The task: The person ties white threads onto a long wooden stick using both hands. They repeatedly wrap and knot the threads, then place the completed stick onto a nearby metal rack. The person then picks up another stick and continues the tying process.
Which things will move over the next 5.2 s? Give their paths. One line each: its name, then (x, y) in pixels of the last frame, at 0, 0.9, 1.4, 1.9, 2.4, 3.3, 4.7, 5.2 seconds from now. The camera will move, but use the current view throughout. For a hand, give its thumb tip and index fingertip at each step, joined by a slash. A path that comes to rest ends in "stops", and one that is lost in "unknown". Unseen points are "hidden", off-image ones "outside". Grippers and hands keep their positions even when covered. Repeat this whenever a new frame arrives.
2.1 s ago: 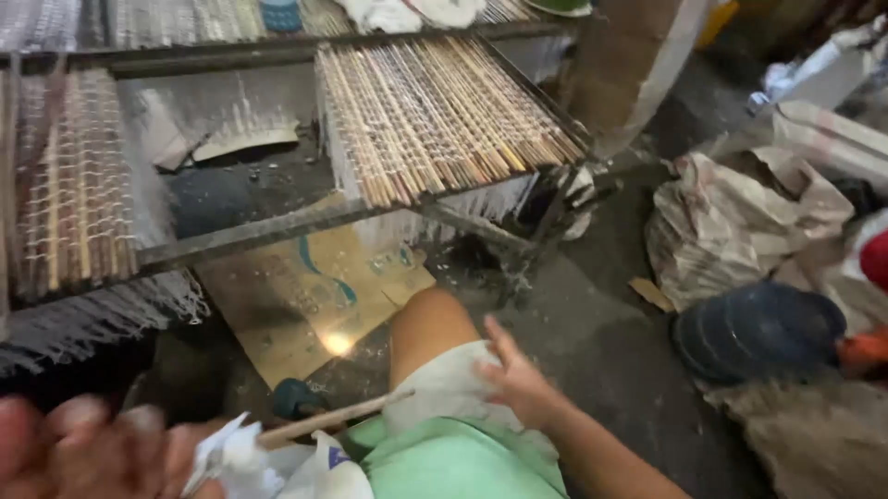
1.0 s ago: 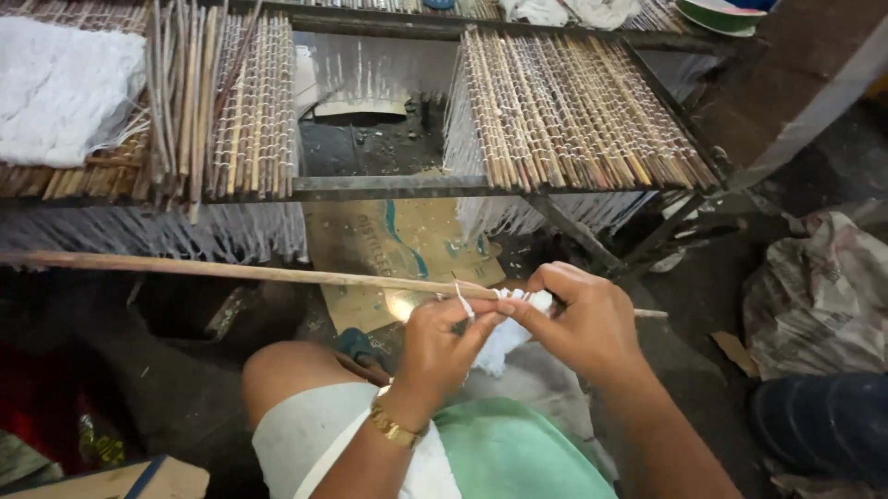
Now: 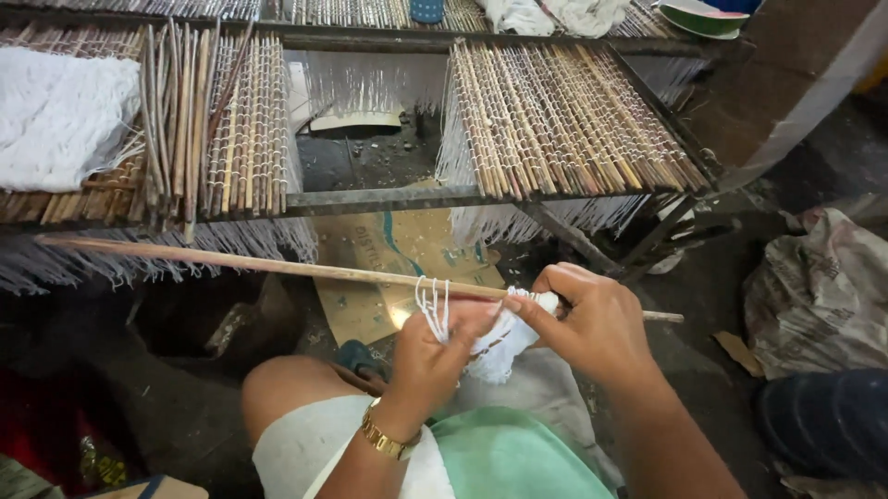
long light wooden stick: (361, 276) (438, 272) (486, 260) (529, 123) (487, 242) (405, 253) (403, 248) (388, 252)
bundle of white threads: (511, 333) (485, 338) (550, 307) (629, 238) (550, 312) (512, 326) (517, 329) (521, 327)
left hand: (487, 316)/(503, 304) (306, 277)/(331, 276) (288, 271)/(295, 264) (322, 309)/(342, 312) (390, 238)/(395, 223) (472, 282)/(479, 274) (492, 291)/(496, 290) (474, 289)/(478, 294)
right hand: (510, 298)/(543, 312) (525, 296)/(532, 283) (564, 275)/(580, 270) (682, 151)/(704, 147) (582, 263)/(597, 264) (549, 293)/(559, 285) (542, 289)/(551, 287) (540, 299)/(553, 295)

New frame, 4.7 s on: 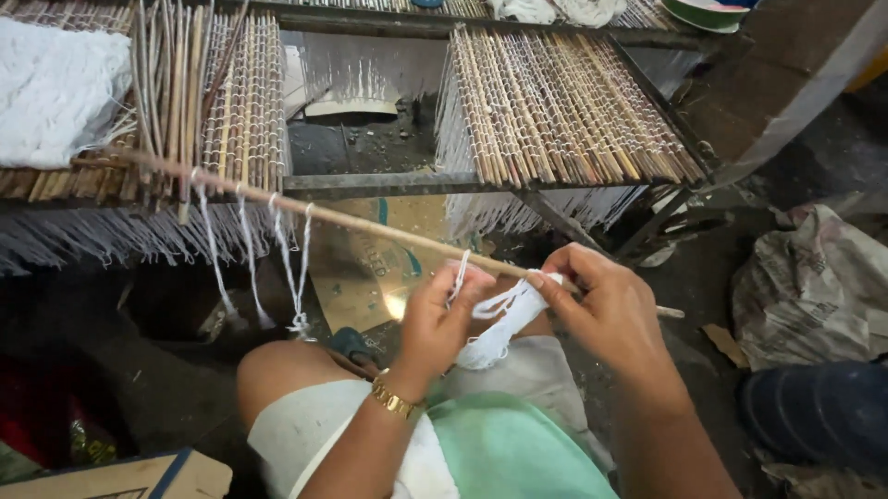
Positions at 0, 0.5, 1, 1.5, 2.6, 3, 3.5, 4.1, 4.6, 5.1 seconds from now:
long light wooden stick: (395, 236) (380, 240) (395, 247) (404, 245) (385, 239) (393, 237) (447, 133) (321, 231) (324, 219) (329, 216)
bundle of white threads: (511, 319) (515, 317) (513, 323) (522, 318) (509, 320) (492, 321) (552, 254) (488, 319) (519, 317) (518, 322)
left hand: (485, 281)/(490, 279) (468, 278)/(472, 284) (473, 279)/(477, 285) (471, 290)/(476, 282) (424, 266)/(440, 291) (325, 257)/(341, 247) (349, 275)/(368, 294) (453, 262)/(466, 261) (502, 297)/(513, 290) (446, 271)/(459, 273)
right hand: (536, 279)/(546, 278) (534, 289)/(547, 286) (533, 288)/(554, 287) (546, 288)/(555, 282) (529, 287)/(540, 281) (526, 278)/(538, 281) (597, 184)/(614, 172) (524, 288)/(523, 278) (550, 277)/(542, 288) (527, 286)/(542, 287)

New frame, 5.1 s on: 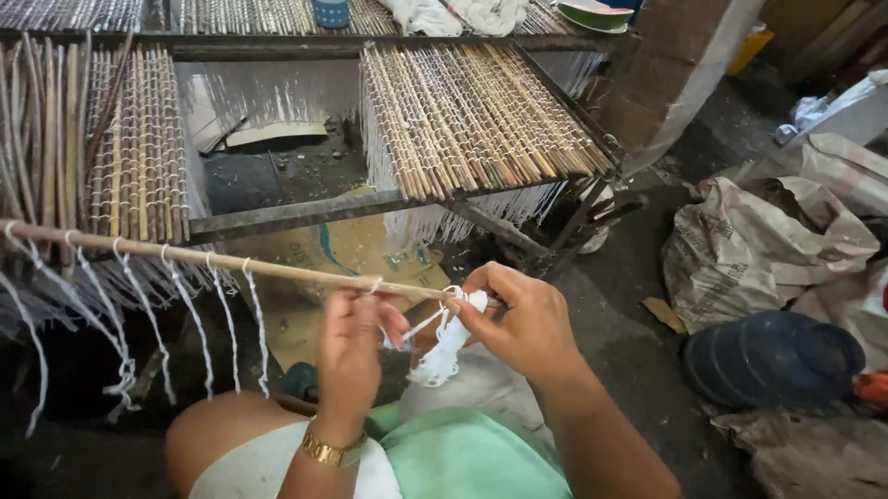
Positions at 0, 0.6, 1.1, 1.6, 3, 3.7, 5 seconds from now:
long light wooden stick: (229, 262) (222, 258) (219, 253) (210, 266) (183, 228) (171, 260) (269, 133)
bundle of white threads: (448, 340) (438, 341) (439, 336) (442, 336) (442, 337) (449, 340) (474, 272)
left hand: (368, 300)/(384, 299) (363, 299)/(380, 304) (407, 305)/(422, 307) (430, 318)/(442, 308) (411, 306)/(413, 291) (396, 305)/(382, 299) (288, 315)/(311, 325)
right hand: (452, 302)/(468, 300) (452, 299)/(464, 300) (459, 303)/(469, 302) (457, 295)/(453, 300) (456, 300)/(474, 303) (465, 295)/(451, 286) (504, 190)/(503, 183)

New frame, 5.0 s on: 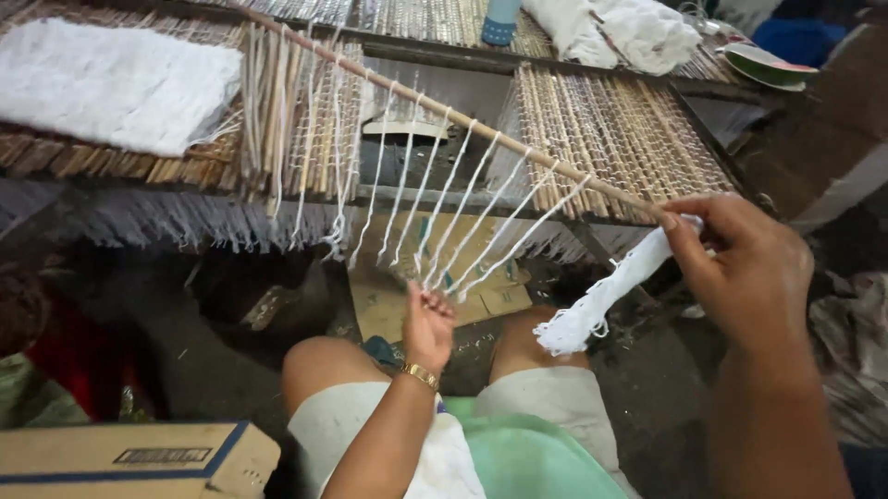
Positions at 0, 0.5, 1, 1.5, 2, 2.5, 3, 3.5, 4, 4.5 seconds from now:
long light wooden stick: (465, 122) (390, 194) (364, 194) (369, 178) (388, 200) (376, 196) (381, 192) (380, 242) (389, 253) (399, 252)
bundle of white threads: (613, 287) (570, 324) (559, 340) (551, 343) (553, 323) (565, 320) (560, 335) (557, 330) (776, 399) (558, 389)
left hand: (409, 284)/(426, 299) (562, 279)/(576, 272) (564, 307)/(568, 305) (553, 296)/(558, 294) (519, 283)/(537, 291) (576, 328)/(571, 309) (550, 309)/(549, 295) (467, 271)/(478, 270) (461, 277)/(471, 271) (489, 290)/(499, 285)
right hand: (669, 216)/(669, 210) (606, 306)/(593, 290) (598, 306)/(591, 299) (599, 305)/(592, 302) (595, 306)/(592, 303) (611, 297)/(589, 293) (604, 303)/(586, 293) (656, 322)/(642, 313) (670, 363)/(660, 343) (612, 300)/(601, 288)

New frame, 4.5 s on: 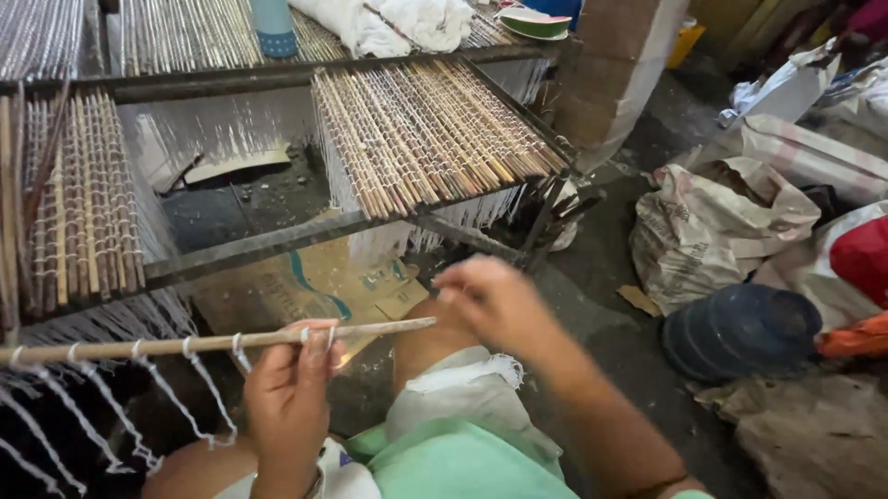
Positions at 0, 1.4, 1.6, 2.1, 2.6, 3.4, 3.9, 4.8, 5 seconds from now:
long light wooden stick: (187, 345) (135, 312) (211, 314) (255, 242) outside (224, 133) (144, 179) (133, 203) (133, 203)
left hand: (317, 338)/(330, 326) (367, 331)/(380, 336) (343, 338)/(362, 337) (380, 342)/(383, 351) (331, 377)/(341, 387) (333, 374)/(340, 380) (335, 374)/(340, 384) (330, 370)/(340, 376) (335, 375)/(340, 374)
right hand: (444, 294)/(435, 285) (406, 324)/(409, 303) (429, 316)/(408, 306) (478, 212)/(437, 192) (381, 2)/outside (328, 184)/(301, 170) (191, 252)/(185, 234) (1, 329)/(9, 255) (31, 309)/(18, 291)

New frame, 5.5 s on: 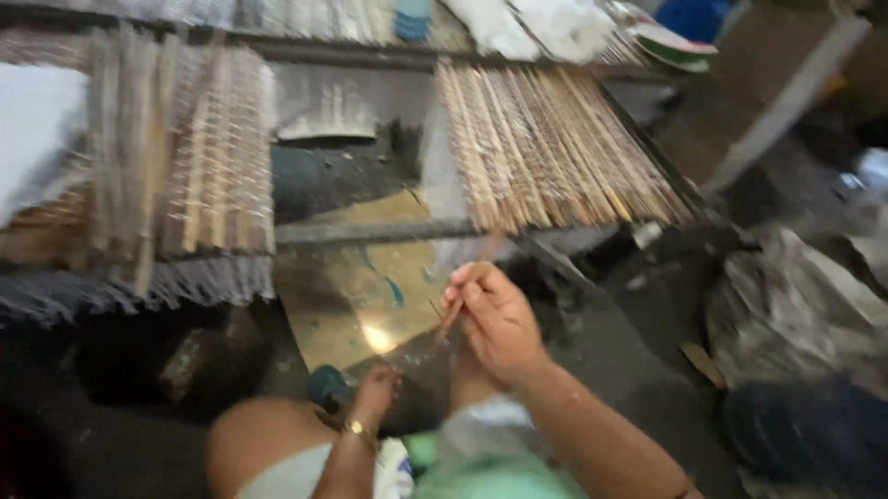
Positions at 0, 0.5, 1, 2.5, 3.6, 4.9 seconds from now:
bundle of white threads: (493, 413) (493, 413) (508, 412) (463, 369) (517, 388) (515, 380)
long reddish-brown wooden stick: (475, 277) (743, 426) (723, 433) (589, 388) (446, 393) (370, 344)
left hand: (395, 365)/(401, 375) (458, 420)/(460, 415) (481, 430)/(480, 408) (449, 353)/(458, 339) (455, 378)/(475, 390) (516, 381)/(525, 374)
right hand: (468, 289)/(458, 281) (587, 415)/(581, 405) (550, 423)/(543, 417) (508, 375)/(503, 357) (537, 382)/(533, 359) (538, 372)/(552, 365)

